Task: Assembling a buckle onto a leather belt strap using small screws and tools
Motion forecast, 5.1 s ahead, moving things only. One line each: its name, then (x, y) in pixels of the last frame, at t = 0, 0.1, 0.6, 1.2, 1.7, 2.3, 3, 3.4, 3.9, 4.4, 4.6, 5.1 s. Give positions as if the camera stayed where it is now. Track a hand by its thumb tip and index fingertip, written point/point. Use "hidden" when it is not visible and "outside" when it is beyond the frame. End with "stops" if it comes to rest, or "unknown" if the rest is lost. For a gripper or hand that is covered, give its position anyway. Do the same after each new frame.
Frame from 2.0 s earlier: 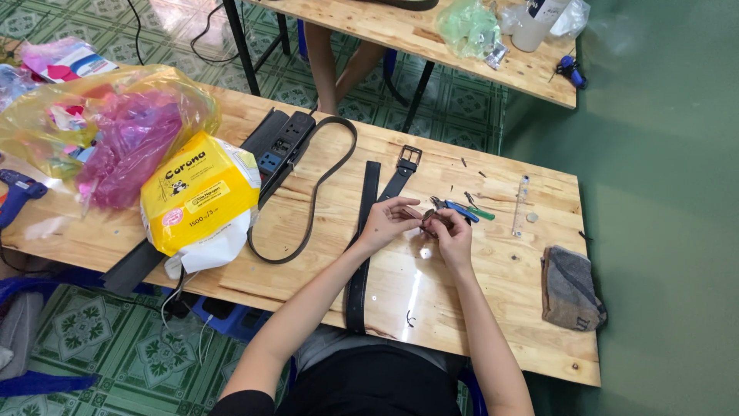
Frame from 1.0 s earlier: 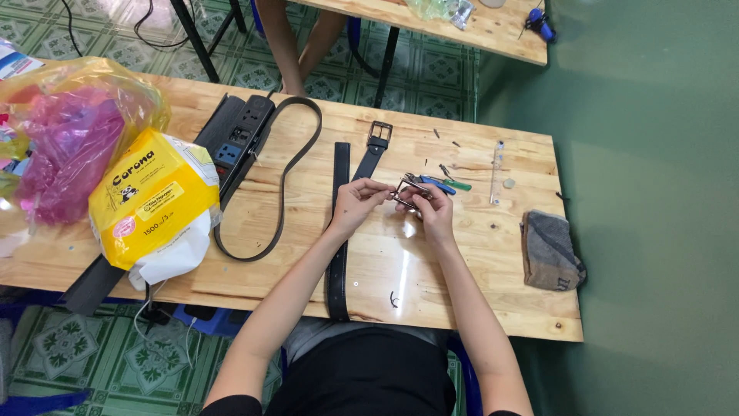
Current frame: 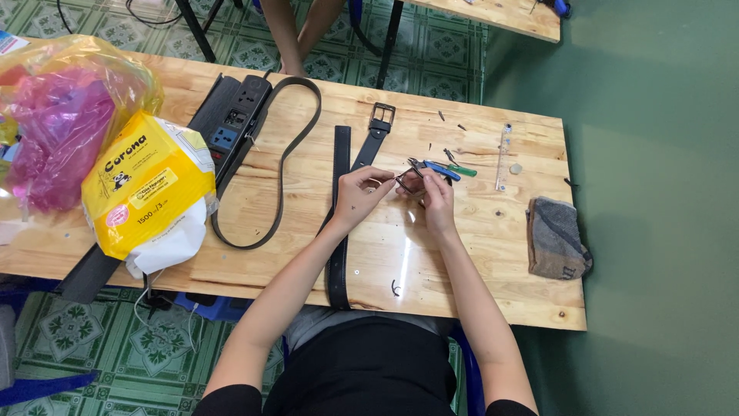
right hand: (427, 176)/(409, 176) (426, 175)/(409, 172) (407, 188)/(399, 173) (407, 190)/(397, 178) (400, 194)/(399, 178) (401, 186)/(402, 177) (397, 190)/(400, 180) (399, 190)/(402, 183) (407, 183)/(412, 179) (404, 187)/(409, 184) (407, 183)/(409, 180) (407, 181)/(408, 174)

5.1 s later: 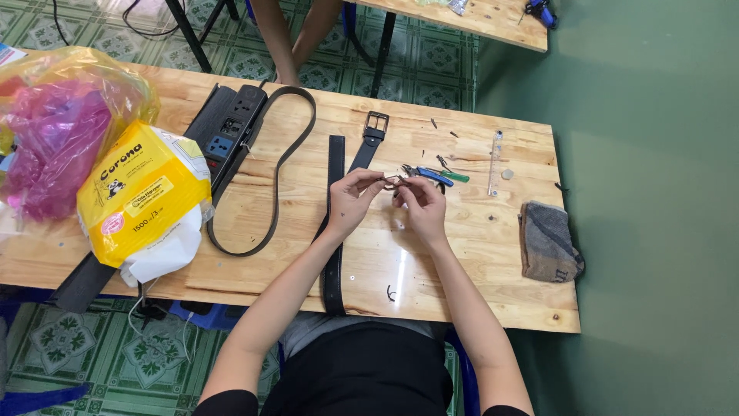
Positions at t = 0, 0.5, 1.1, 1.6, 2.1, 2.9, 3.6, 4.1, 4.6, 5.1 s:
loose metal buckle: (393, 185) (389, 183) (388, 183) (388, 182) (386, 182) (387, 183) (392, 181) (418, 180) (439, 183) (465, 185)
left hand: (383, 181)/(383, 173) (380, 176)/(378, 168) (382, 180)/(377, 168) (382, 178)/(377, 166) (381, 178)/(375, 167) (377, 175)/(374, 163) (378, 178)/(365, 151) (370, 185)/(374, 168) (399, 223)/(406, 199) (347, 186)/(332, 148)
right hand: (401, 187)/(401, 180) (398, 192)/(397, 184) (399, 193)/(398, 184) (398, 191)/(398, 181) (396, 190)/(399, 176) (395, 190)/(396, 182) (401, 189)/(403, 181) (435, 179)/(435, 176) (440, 178)/(446, 167) (464, 183)/(464, 170)

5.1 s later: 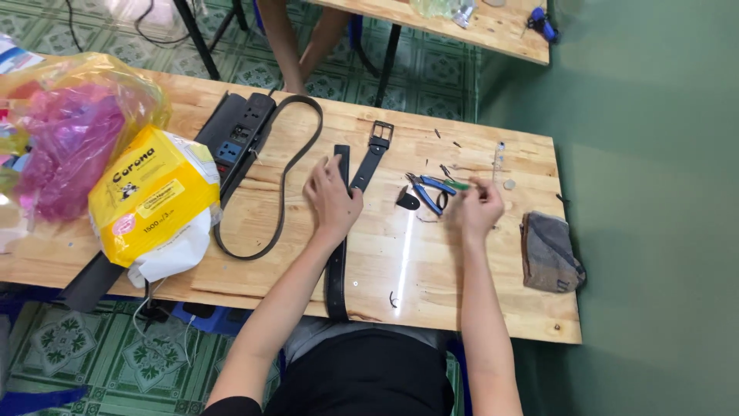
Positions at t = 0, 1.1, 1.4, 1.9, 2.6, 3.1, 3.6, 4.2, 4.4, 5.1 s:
short black leather tab: (406, 199) (406, 199) (406, 199) (406, 199) (406, 199) (407, 199) (402, 200) (394, 188) (393, 177) (366, 183)
plain black leather belt strap: (337, 246) (337, 247) (336, 246) (338, 248) (342, 245) (357, 245) stops
left hand: (353, 192)/(338, 154) (343, 183)/(356, 161) (347, 184)/(362, 166) (365, 174)/(366, 157) (369, 175)/(367, 154) (398, 202)/(403, 194) (394, 192)/(395, 204) (393, 189)/(392, 176) (387, 192)/(387, 169) (369, 185)/(381, 183)
right hand: (467, 192)/(467, 179) (434, 191)/(430, 185) (423, 195)/(429, 186) (426, 193)/(427, 193) (437, 186)/(436, 184) (437, 184)/(435, 182) (419, 189)/(420, 193) (413, 193)/(412, 192) (404, 197)/(402, 197) (392, 203)/(394, 203)

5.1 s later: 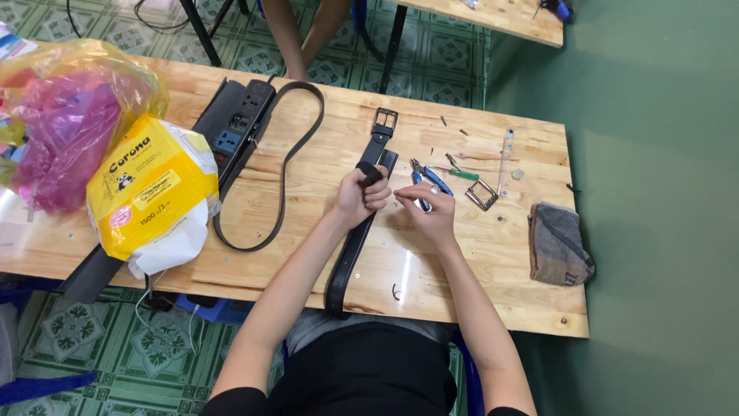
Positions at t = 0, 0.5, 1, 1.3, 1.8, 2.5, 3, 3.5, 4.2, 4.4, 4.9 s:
short black leather tab: (368, 173) (384, 184) (388, 182) (396, 180) (401, 172) (408, 171) (400, 176) (393, 172) (370, 164) stops
left hand: (371, 175)/(384, 173) (391, 193)/(397, 197) (396, 194)/(399, 191) (393, 182)/(399, 173) (399, 188)/(390, 163) (397, 186)/(404, 180) (392, 188)/(393, 173) (386, 181)/(377, 166) (363, 167)/(369, 161) stops
right hand: (395, 194)/(396, 195) (394, 197)/(394, 199) (390, 197)/(391, 200) (400, 188)/(405, 182) (409, 188)/(408, 184) (409, 186)/(407, 191) (403, 191)/(397, 196) (404, 196)/(394, 201) (490, 186)/(487, 178) (471, 201)/(481, 182) (461, 199)/(500, 167)

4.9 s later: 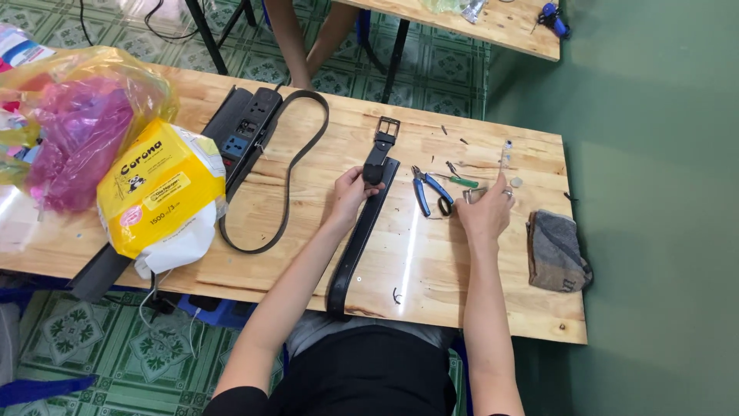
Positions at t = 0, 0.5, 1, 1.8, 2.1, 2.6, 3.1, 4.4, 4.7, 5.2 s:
loose metal buckle: (475, 194) (484, 181) (443, 181) (434, 195) (436, 195) (434, 197) (419, 207) (428, 197) (419, 198) (430, 195)
short black leather tab: (373, 173) (383, 175) (401, 195) (402, 193) (402, 194) (406, 204) (411, 215) stops
left hand: (369, 175)/(376, 172) (378, 181)/(382, 173) (389, 189)/(393, 181) (385, 191)/(395, 183) (388, 193)/(395, 184) (395, 201)/(399, 185) (402, 202)/(407, 189) (401, 208)/(405, 195) stops
right hand: (463, 207)/(500, 177) (478, 184)/(491, 168) (447, 182)/(456, 168) (435, 192)/(438, 176) (440, 190)/(442, 177) (438, 192)/(441, 176) (428, 205)/(423, 203) (422, 195)/(424, 191) (423, 200)/(430, 194) (441, 184)/(441, 182)

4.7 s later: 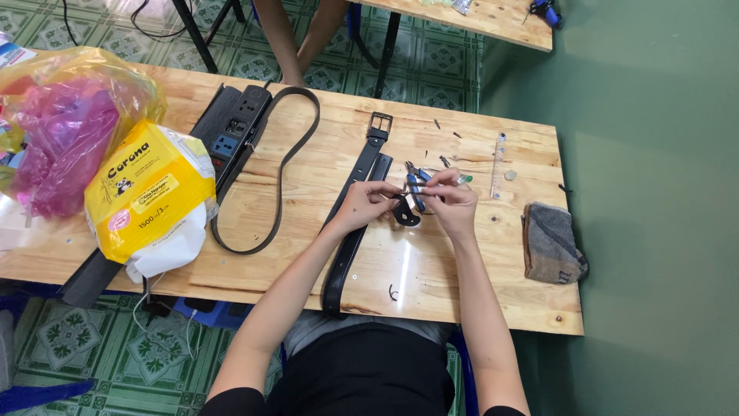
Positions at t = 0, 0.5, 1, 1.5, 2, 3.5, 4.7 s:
loose metal buckle: (413, 193) (425, 190) (426, 189) (427, 188) (424, 190) (417, 211) (414, 214)
right hand: (417, 194)/(424, 189) (435, 178)/(435, 176) (437, 175)/(438, 174) (436, 175)/(437, 174) (433, 176)/(434, 171) (406, 203)/(412, 195) (409, 203)/(405, 198)

